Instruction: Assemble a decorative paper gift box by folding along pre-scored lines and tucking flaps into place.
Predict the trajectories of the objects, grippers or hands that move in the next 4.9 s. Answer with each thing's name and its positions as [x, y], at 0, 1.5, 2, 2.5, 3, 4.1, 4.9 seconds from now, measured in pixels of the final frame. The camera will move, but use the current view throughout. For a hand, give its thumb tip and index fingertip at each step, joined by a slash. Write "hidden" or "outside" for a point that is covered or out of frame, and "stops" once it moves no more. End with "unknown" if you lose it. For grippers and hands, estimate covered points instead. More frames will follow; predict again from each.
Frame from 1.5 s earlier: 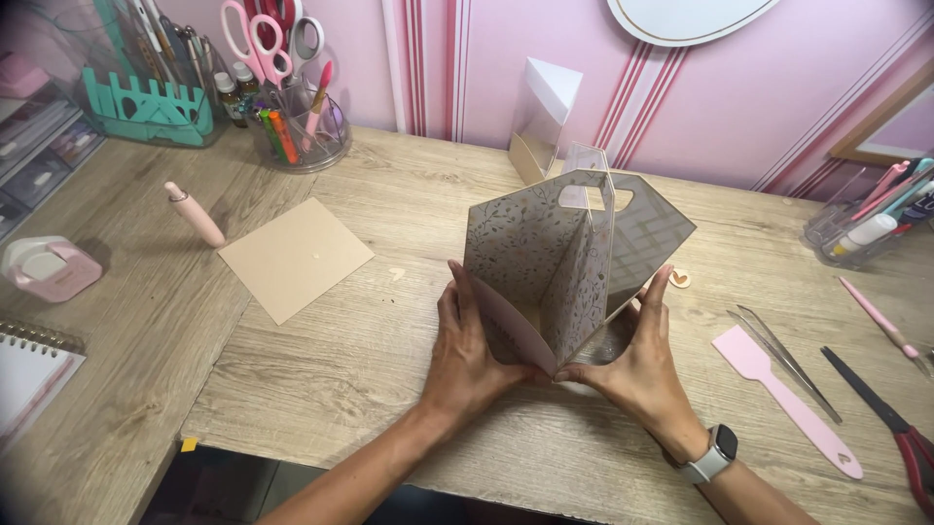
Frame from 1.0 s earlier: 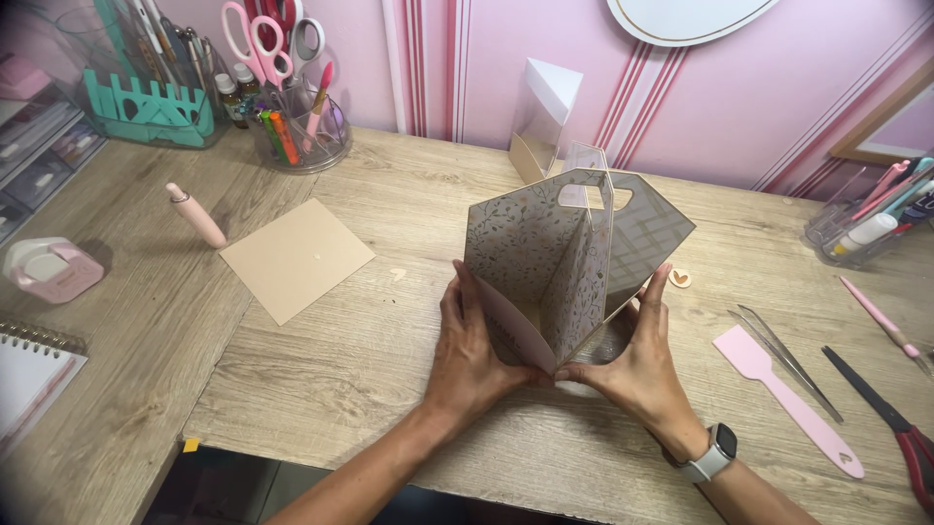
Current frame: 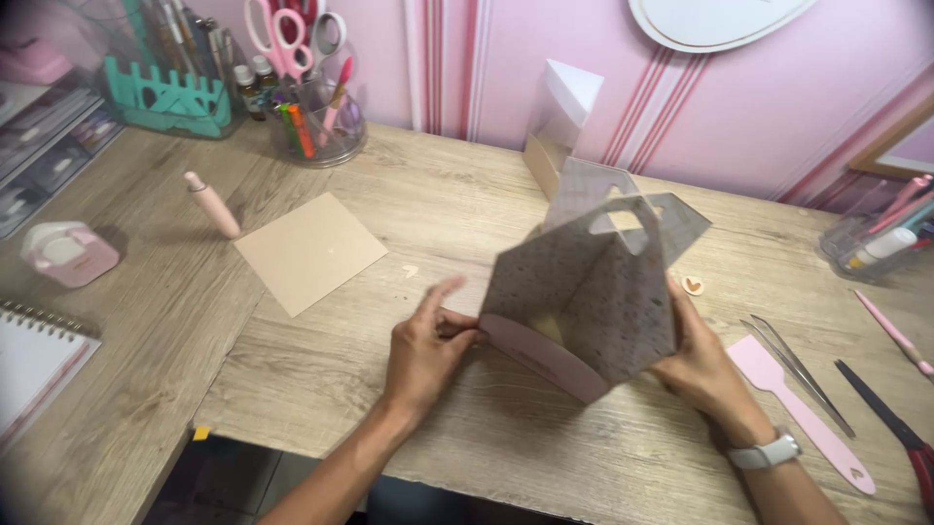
floral paper gift box with handle: [587, 289] [606, 298] stops
left hand: [481, 343]/[460, 278] [562, 399]/[477, 251] [557, 400]/[476, 253] [563, 394]/[573, 358] [575, 380]/[559, 387] [559, 387]/[553, 386] [553, 391]/[553, 387]
right hand: [619, 385]/[665, 270] [568, 395]/[719, 304] [570, 398]/[722, 302] [601, 405]/[725, 340] [573, 401]/[581, 396] [582, 403]/[580, 397] [585, 409]/[583, 400]

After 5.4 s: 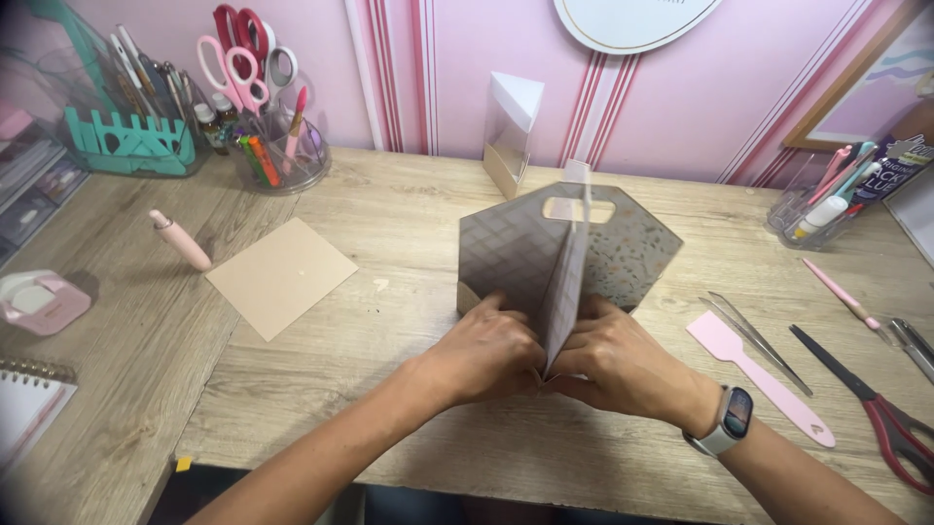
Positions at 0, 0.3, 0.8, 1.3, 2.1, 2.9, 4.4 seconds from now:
floral paper gift box with handle: [560, 283] [536, 258] [502, 309] [494, 301] [496, 293] stops
left hand: [529, 382]/[532, 376] [543, 359]/[553, 357] [547, 378]/[543, 346] [538, 363]/[540, 344] [536, 371]/[552, 347] [505, 360]/[498, 371] [571, 362]/[564, 355]
right hand: [546, 385]/[556, 380] [555, 396]/[606, 296] [599, 380]/[605, 368] [581, 377]/[584, 361] [578, 371]/[579, 360] [566, 366]/[563, 361] [576, 372]/[576, 364]

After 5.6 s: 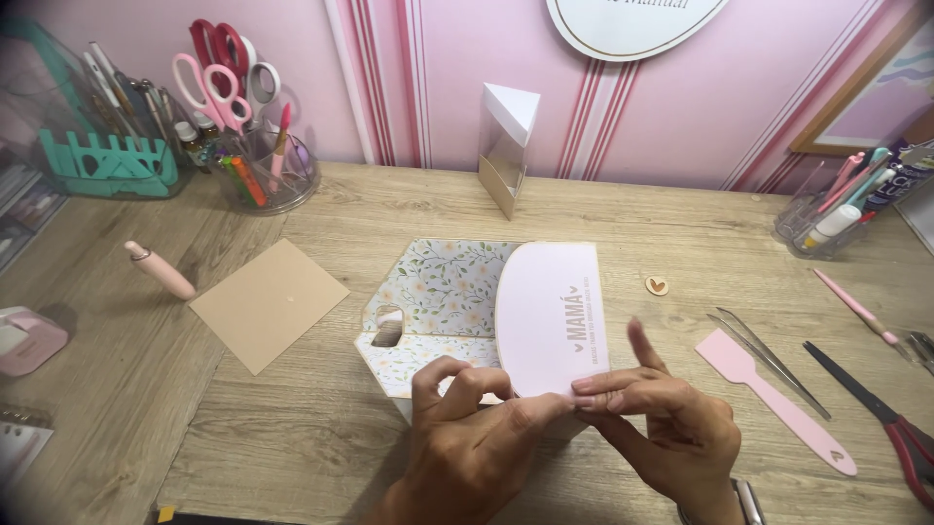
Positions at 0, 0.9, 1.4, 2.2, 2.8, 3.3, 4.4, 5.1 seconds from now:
left hand: [530, 398]/[567, 397] [546, 415]/[531, 393] [445, 380]/[445, 375] [416, 379]/[426, 372] [476, 393]/[482, 391] [451, 380]/[468, 388] [375, 327]/[373, 322] [392, 341]/[378, 298]

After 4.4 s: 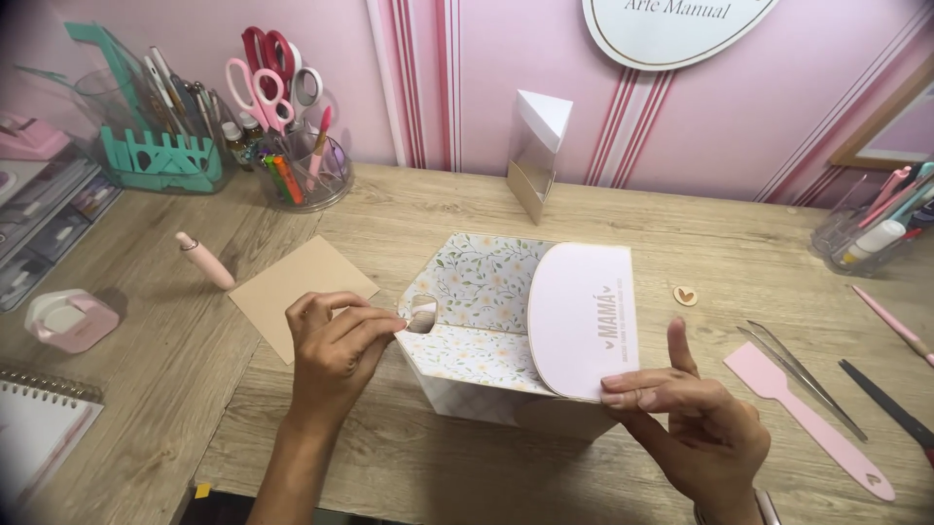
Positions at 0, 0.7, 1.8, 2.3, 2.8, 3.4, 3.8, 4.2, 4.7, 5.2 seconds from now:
left hand: [403, 325]/[401, 321] [420, 339]/[408, 296] [565, 394]/[565, 383] [563, 395]/[566, 384] [565, 395]/[567, 386] [587, 398]/[596, 396] stops
right hand: [616, 409]/[648, 406] [615, 411]/[646, 404] [603, 406]/[643, 388] [592, 405]/[609, 397] [612, 407]/[647, 389] [606, 409]/[640, 397] stops

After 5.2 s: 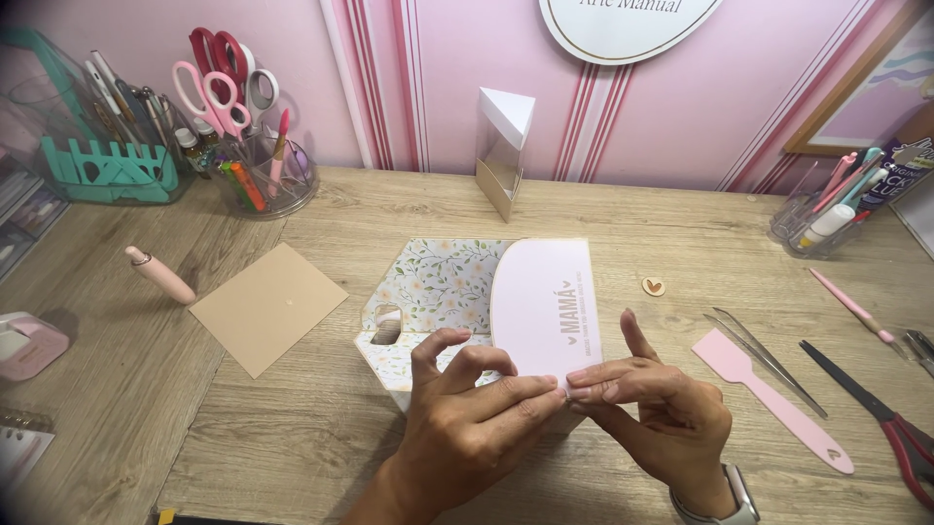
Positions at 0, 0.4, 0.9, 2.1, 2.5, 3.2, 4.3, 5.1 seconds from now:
floral paper gift box with handle: [489, 330] [489, 330] [488, 332] [493, 328] [514, 288] [507, 325] stops
left hand: [554, 393]/[564, 394] [553, 393]/[562, 394] [550, 394]/[562, 392] [473, 272]/[476, 242] [502, 319]/[501, 310] [537, 392]/[569, 382] [545, 395]/[546, 391] [522, 389]/[545, 384]
right hand: [579, 405]/[612, 397] [579, 406]/[613, 395] [579, 405]/[610, 393] [618, 259]/[602, 236] [649, 344]/[676, 296] [600, 405]/[640, 373] [604, 407]/[628, 393] [625, 408]/[641, 395]

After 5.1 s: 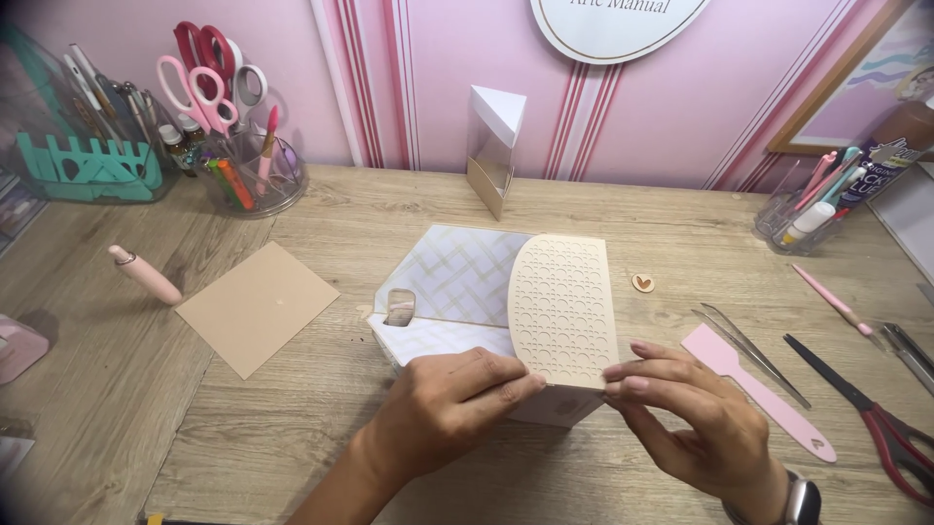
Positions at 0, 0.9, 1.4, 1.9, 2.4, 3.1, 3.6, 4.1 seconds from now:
floral paper gift box with handle: [499, 324] [497, 323] [500, 321] [527, 311] [511, 326] [507, 322] [490, 340] [500, 351]
left hand: [516, 384]/[539, 378] [553, 374]/[548, 384] [413, 247]/[370, 231] [447, 331]/[465, 322] [462, 399]/[476, 355] [567, 393]/[578, 378] [521, 424]/[548, 409] [362, 353]/[356, 342]
right hand: [618, 401]/[634, 388] [596, 398]/[632, 374] [677, 287]/[653, 257] [646, 382]/[700, 296] [608, 403]/[625, 373] [609, 396]/[614, 383] [605, 356]/[577, 308] [614, 386]/[637, 333]

